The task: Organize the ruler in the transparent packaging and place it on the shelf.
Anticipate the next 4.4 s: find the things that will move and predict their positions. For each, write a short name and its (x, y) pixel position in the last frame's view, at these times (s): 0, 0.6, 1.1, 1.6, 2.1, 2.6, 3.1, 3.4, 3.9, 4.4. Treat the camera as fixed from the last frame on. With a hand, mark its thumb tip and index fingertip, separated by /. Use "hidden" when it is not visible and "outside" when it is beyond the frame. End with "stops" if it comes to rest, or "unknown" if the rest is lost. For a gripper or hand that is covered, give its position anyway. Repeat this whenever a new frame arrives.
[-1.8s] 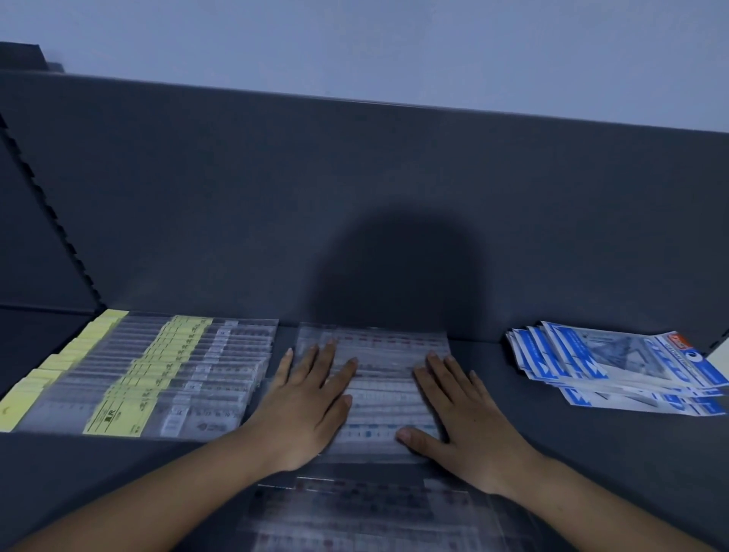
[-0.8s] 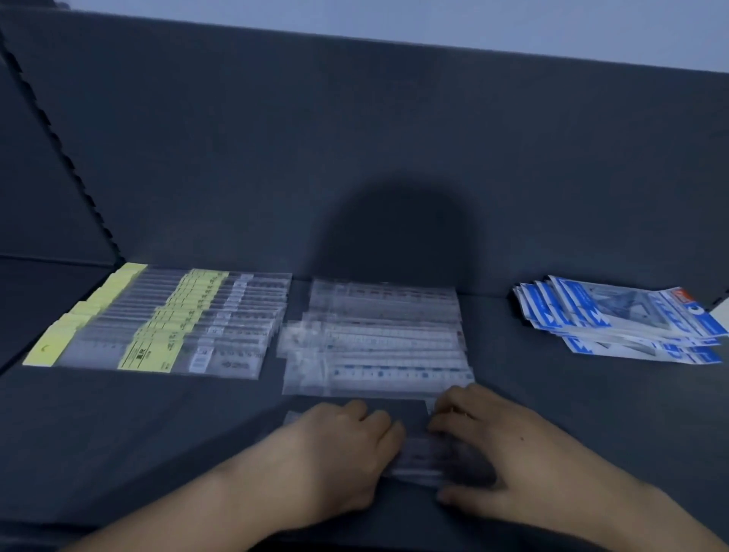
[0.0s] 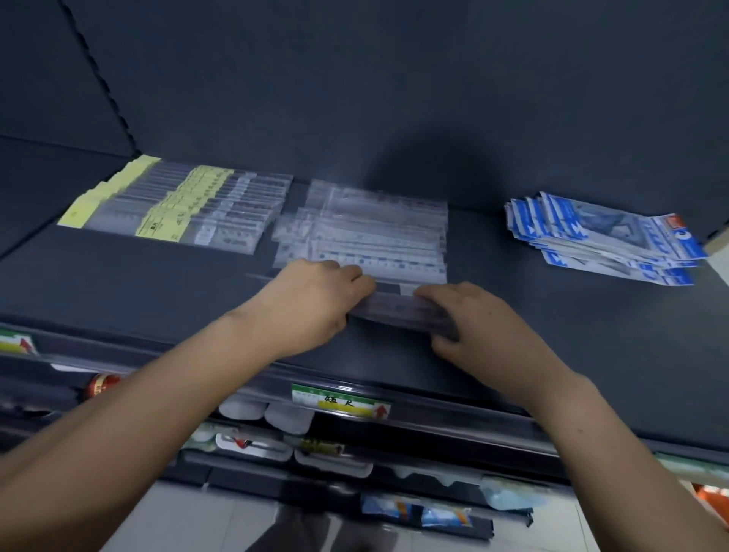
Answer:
bundle of rulers in clear sleeves: (382, 307) (337, 265) (335, 282) (342, 283) (343, 290) (346, 285) (344, 254) (308, 234) (345, 240) (348, 268)
left hand: (317, 322)/(343, 303) (327, 268)/(304, 278) (310, 311)/(327, 276) (315, 309)/(320, 264) (321, 309)/(328, 270) (331, 289)/(328, 281) (314, 280)/(322, 263) (299, 256)/(316, 230) (351, 243)/(357, 228) (322, 270)/(347, 248)
right hand: (429, 327)/(408, 285) (398, 276)/(401, 271) (449, 251)/(452, 231) (424, 263)/(434, 274) (411, 297)/(408, 275) (388, 314)/(401, 308) (380, 316)/(379, 324) (439, 280)/(431, 278) (341, 263)/(354, 306) (389, 268)/(397, 210)

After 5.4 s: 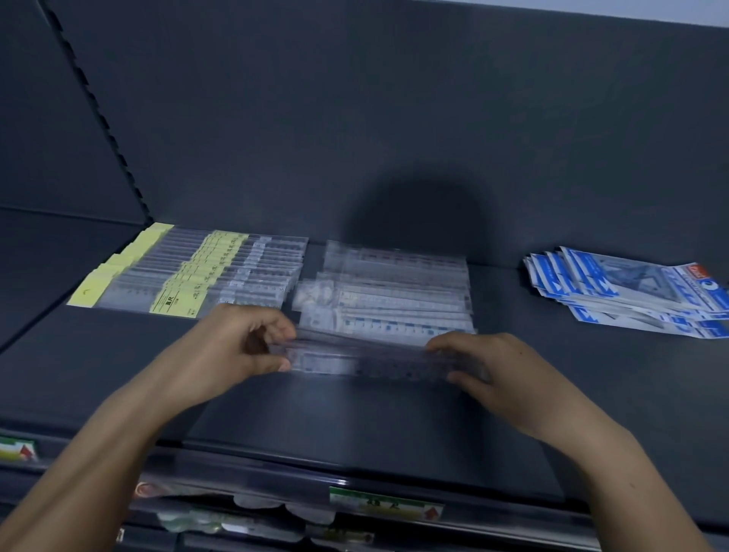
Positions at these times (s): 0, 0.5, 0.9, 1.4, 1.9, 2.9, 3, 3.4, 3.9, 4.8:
bundle of rulers in clear sleeves: (374, 360) (374, 363) (393, 370) (379, 269) (371, 297) (387, 364) (388, 354) (395, 351) (392, 356) (390, 355)
left hand: (291, 368)/(297, 347) (276, 336)/(295, 315) (391, 372)/(395, 350) (372, 299)/(376, 292) (348, 278)/(332, 251) (307, 365)/(356, 343) (298, 348)/(325, 332) (299, 346)/(315, 337) (339, 366)/(353, 333) (320, 350)/(312, 340)
right hand: (447, 374)/(420, 349) (448, 377)/(424, 353) (437, 383)/(419, 361) (416, 340)/(443, 290) (430, 363)/(449, 363) (459, 382)/(430, 350) (473, 378)/(446, 352) (477, 376)/(457, 344) (477, 374)/(467, 354) (474, 377)/(463, 359)

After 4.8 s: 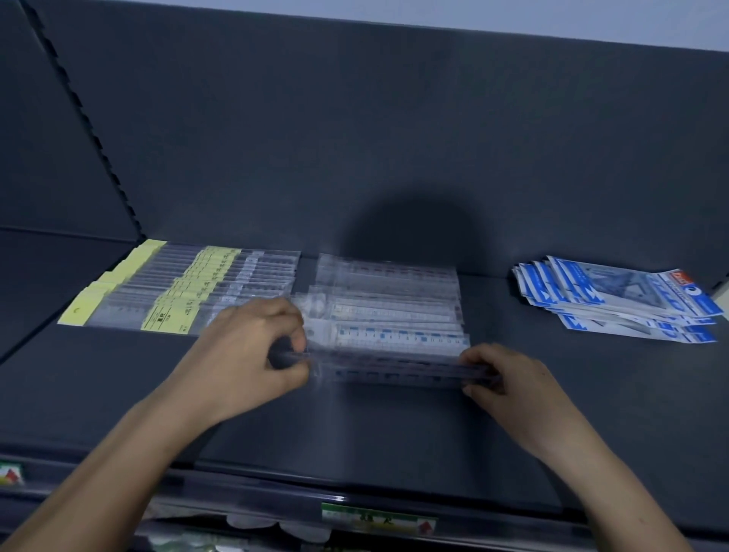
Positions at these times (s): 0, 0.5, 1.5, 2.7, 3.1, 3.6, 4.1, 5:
bundle of rulers in clear sleeves: (382, 368) (388, 367) (386, 368) (377, 370) (381, 345) (384, 340) (386, 349) (371, 364)
left hand: (311, 364)/(303, 354) (339, 368)/(362, 352) (328, 356)/(352, 332) (333, 362)/(351, 342) (342, 322)/(351, 316) (346, 361)/(349, 338) (309, 382)/(331, 356) (357, 353)/(337, 287)
right hand: (466, 387)/(454, 370) (466, 385)/(455, 340) (463, 372)/(460, 360) (434, 399)/(426, 382) (435, 336)/(416, 324) (425, 365)/(416, 335) (433, 358)/(422, 345) (408, 364)/(412, 297)

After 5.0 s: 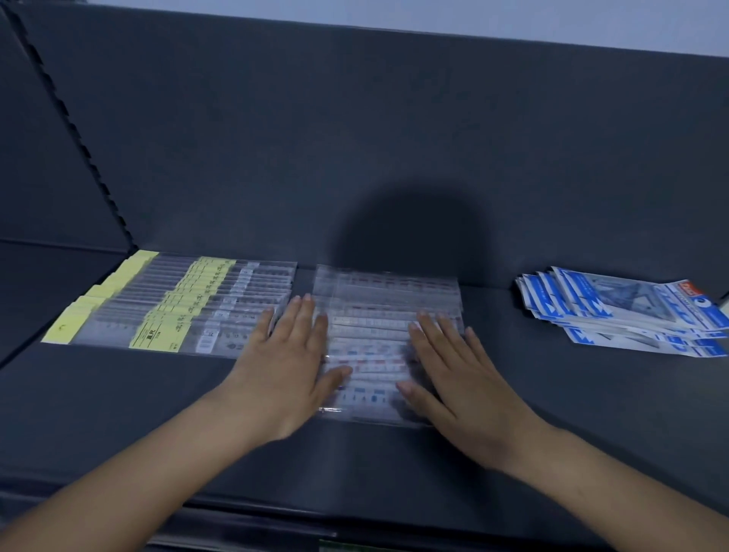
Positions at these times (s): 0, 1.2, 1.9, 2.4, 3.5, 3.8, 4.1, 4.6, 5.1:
bundle of rulers in clear sleeves: (370, 387) (391, 398) (385, 395) (384, 397) (384, 392) (385, 392) (379, 389) (375, 388) (370, 390)
left hand: (356, 378)/(334, 303) (358, 351)/(322, 305) (348, 311)/(329, 276) (360, 326)/(350, 286) (369, 312)/(364, 270) (371, 307)/(363, 271) (374, 350)/(364, 299) (365, 384)/(376, 323) (333, 398)/(326, 319)
right hand: (409, 388)/(413, 313) (442, 331)/(428, 304) (433, 320)/(442, 282) (421, 339)/(430, 294) (405, 324)/(426, 281) (409, 318)/(425, 280) (391, 385)/(393, 319) (388, 414)/(370, 352) (411, 407)/(420, 328)

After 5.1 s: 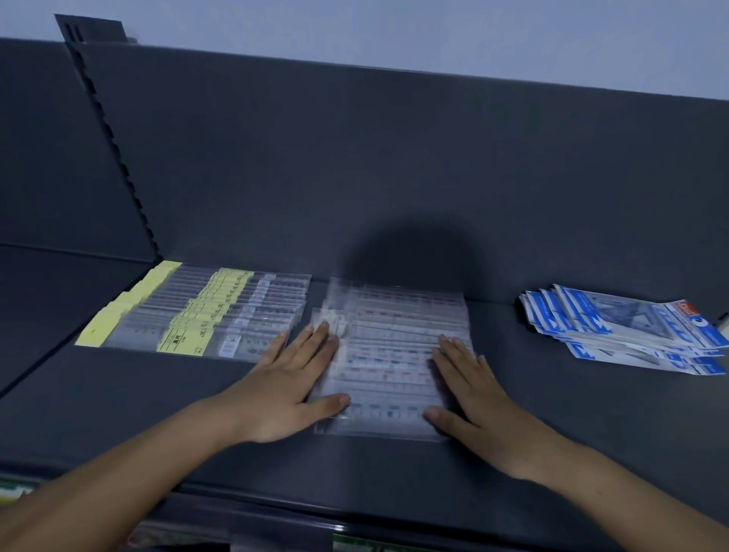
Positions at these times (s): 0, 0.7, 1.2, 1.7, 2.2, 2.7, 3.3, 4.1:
left hand: (348, 401)/(341, 329) (341, 392)/(332, 319) (315, 372)/(305, 308) (335, 322)/(326, 304) (341, 297)/(337, 302) (359, 340)/(361, 325) (340, 332)/(343, 321) (371, 412)/(363, 366)
right hand: (421, 412)/(429, 339) (422, 423)/(428, 345) (426, 397)/(447, 332) (466, 345)/(466, 316) (461, 336)/(450, 328) (438, 360)/(437, 342) (427, 360)/(424, 330) (408, 431)/(408, 365)

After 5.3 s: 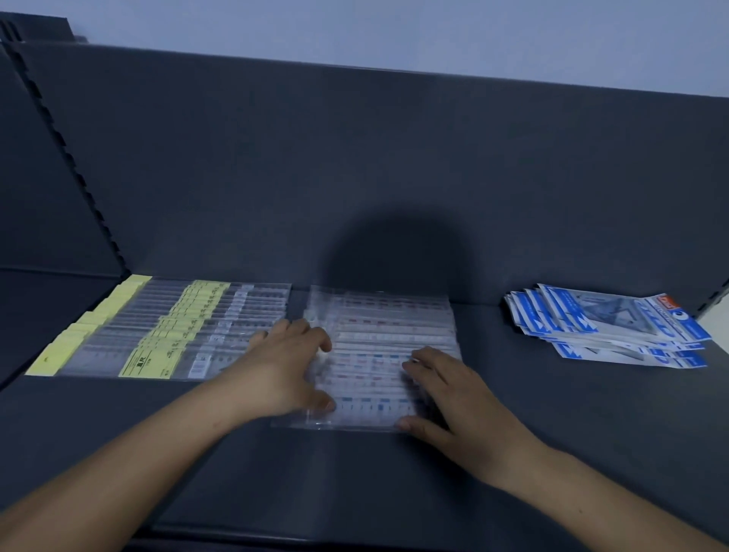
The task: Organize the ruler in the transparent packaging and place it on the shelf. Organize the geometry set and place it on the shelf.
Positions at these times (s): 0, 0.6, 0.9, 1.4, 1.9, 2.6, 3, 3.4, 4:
bundle of rulers in clear sleeves: (367, 390) (379, 398) (384, 396) (391, 395) stops
stack of blue and white geometry set packs: (606, 323) (606, 323) (606, 323) (606, 323) (606, 323) (606, 323) (619, 324) (591, 324) (588, 322)
left hand: (344, 392)/(342, 338) (368, 431)/(375, 355) (380, 387)/(371, 324) (379, 363)/(366, 309) (383, 363)/(366, 309) (390, 335)/(378, 300) (538, 386)/(507, 321) (583, 318)/(535, 304) (596, 310)/(569, 312)
right hand: (389, 423)/(393, 349) (398, 439)/(399, 381) (407, 413)/(415, 336) (425, 353)/(432, 309) (411, 349)/(435, 308) (533, 298)/(514, 291) (582, 340)/(563, 326) (672, 310)/(665, 311) (648, 323)/(654, 321)

